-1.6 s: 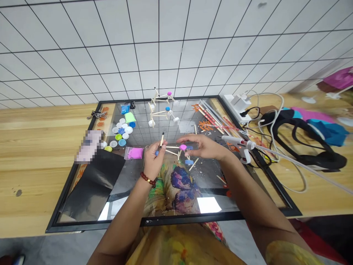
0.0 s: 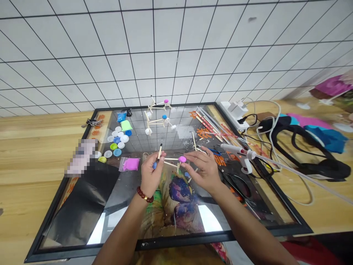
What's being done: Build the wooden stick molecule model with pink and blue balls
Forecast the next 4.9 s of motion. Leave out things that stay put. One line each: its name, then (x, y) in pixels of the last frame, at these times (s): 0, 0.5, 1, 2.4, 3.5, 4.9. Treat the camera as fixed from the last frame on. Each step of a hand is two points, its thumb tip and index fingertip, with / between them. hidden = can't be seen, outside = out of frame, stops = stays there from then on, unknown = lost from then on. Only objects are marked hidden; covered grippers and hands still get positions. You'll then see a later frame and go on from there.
right hand: (184, 164)/(183, 160) (182, 166)/(180, 151) (179, 157)/(176, 153) (188, 162)/(180, 154) (187, 167)/(184, 155) (179, 165)/(178, 155)

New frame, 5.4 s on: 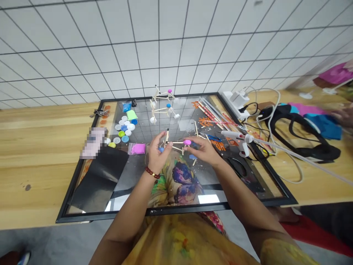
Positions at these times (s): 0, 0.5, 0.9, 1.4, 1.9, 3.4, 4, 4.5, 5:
stick model with pink top and blue feet: (176, 146) (189, 101) (180, 96) (164, 97) (166, 100) (165, 102) (165, 102) (163, 101) (163, 102)
stick model with pink top and white feet: (162, 96) (162, 96) (162, 96) (162, 96) (162, 96) (160, 94) (157, 92) stops
left hand: (170, 142)/(165, 131) (159, 139)/(150, 128) (163, 140)/(156, 130) (166, 142)/(162, 130) (168, 144)/(167, 132) (170, 145)/(170, 135) (170, 146)/(171, 135) stops
right hand: (184, 148)/(182, 140) (199, 101)/(201, 95) (186, 92)/(188, 91) (169, 95)/(170, 94) (171, 96)/(172, 96) (167, 95)/(166, 93) (174, 86)/(174, 86) (168, 100)/(169, 98) (171, 105)/(171, 103)

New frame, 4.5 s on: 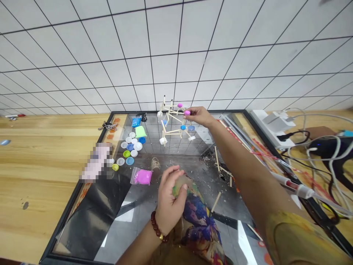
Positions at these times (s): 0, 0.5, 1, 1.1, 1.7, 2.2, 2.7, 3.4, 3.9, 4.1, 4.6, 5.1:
stick model with pink top and blue feet: (177, 119) (176, 120) (175, 118) (174, 118) (174, 118) (174, 117) (180, 116) (170, 122) stops
stick model with blue top and white feet: (175, 132) (175, 132) (175, 132) (175, 132) (170, 135) (170, 139) stops
left hand: (182, 185)/(185, 172) (184, 186)/(186, 174) (183, 186)/(186, 174) (184, 186)/(186, 174) (187, 188)/(191, 177) (186, 188)/(191, 177) (189, 190)/(194, 178) (189, 190)/(194, 178) (190, 191)/(195, 180) (189, 190)/(195, 179) (191, 192)/(196, 181) (192, 192)/(196, 182)
right hand: (182, 119)/(184, 116) (185, 124)/(185, 120) (183, 121)/(183, 116) (187, 119)/(187, 113) (192, 141)/(186, 139) (186, 122)/(184, 118) (190, 120)/(187, 114) (183, 123)/(178, 117) (184, 127)/(183, 120) (181, 125)/(180, 118) (183, 132)/(190, 126) (185, 122)/(183, 118)

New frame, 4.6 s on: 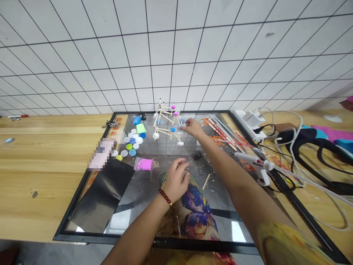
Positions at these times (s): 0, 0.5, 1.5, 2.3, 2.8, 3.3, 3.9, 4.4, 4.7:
stick model with pink top and blue feet: (168, 119) (169, 119) (182, 116) (182, 116) (174, 118) (171, 122) (171, 124) (168, 118) (170, 119)
right hand: (179, 128)/(184, 123) (180, 120)/(179, 117) (193, 116)/(194, 113) (190, 119)/(190, 113) (185, 118)/(184, 117) (185, 118)/(186, 114) (181, 122)/(180, 117) (175, 118)/(176, 118) (177, 122)/(178, 120)

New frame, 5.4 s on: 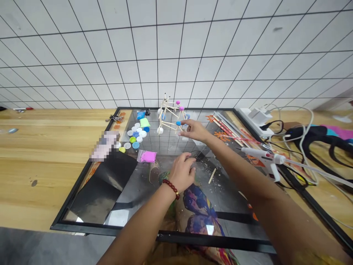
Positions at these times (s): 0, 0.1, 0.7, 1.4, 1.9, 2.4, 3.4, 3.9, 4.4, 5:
stick model with blue top and white feet: (172, 127) (172, 125) (175, 120) (178, 120) stops
blue battery pack: hidden hidden hidden hidden hidden (230, 152) (230, 152) (230, 152) (230, 152) (241, 141)
left hand: (193, 168)/(196, 160) (193, 168)/(196, 160) (192, 168)/(196, 160) (176, 143)/(177, 151) (179, 159)/(186, 148) (185, 165)/(193, 157) (193, 167)/(200, 162) (192, 166)/(200, 162) (188, 163)/(196, 159) (187, 162)/(195, 157)
right hand: (179, 133)/(179, 125) (179, 131)/(179, 128) (183, 128)/(184, 121) (240, 153)/(237, 153) (219, 172)/(210, 169) (215, 168)/(211, 167) (214, 163)/(212, 162) (242, 138)/(239, 134) unknown

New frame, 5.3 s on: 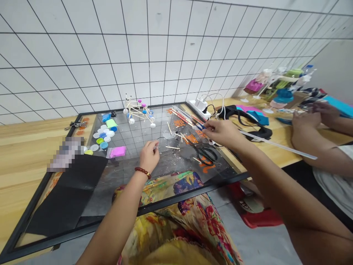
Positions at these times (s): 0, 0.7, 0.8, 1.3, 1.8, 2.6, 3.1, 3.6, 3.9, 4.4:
blue battery pack: (200, 126) (221, 148) (227, 157) (206, 146) (232, 161) (221, 158) stops
thin red wire: (157, 143) (167, 139) (166, 138) (164, 138) (162, 138) (179, 140) (162, 138) (156, 137) (155, 136) (162, 140)
left hand: (156, 148)/(160, 143) (171, 136)/(171, 139) (168, 136)/(168, 138) (202, 155)/(200, 149) (162, 131)/(162, 137) (182, 141)/(182, 141) (159, 134)/(160, 139) (154, 134)/(157, 138) (153, 133)/(156, 136) (162, 135)/(164, 141)
right hand: (205, 132)/(203, 132) (220, 150)/(223, 152) (227, 159)/(230, 161) (211, 149)/(207, 150) (234, 161)/(234, 162) (209, 143)/(212, 144) (198, 134)/(196, 136) (185, 138)/(182, 138) (183, 130)/(182, 132) (167, 132)/(164, 133)

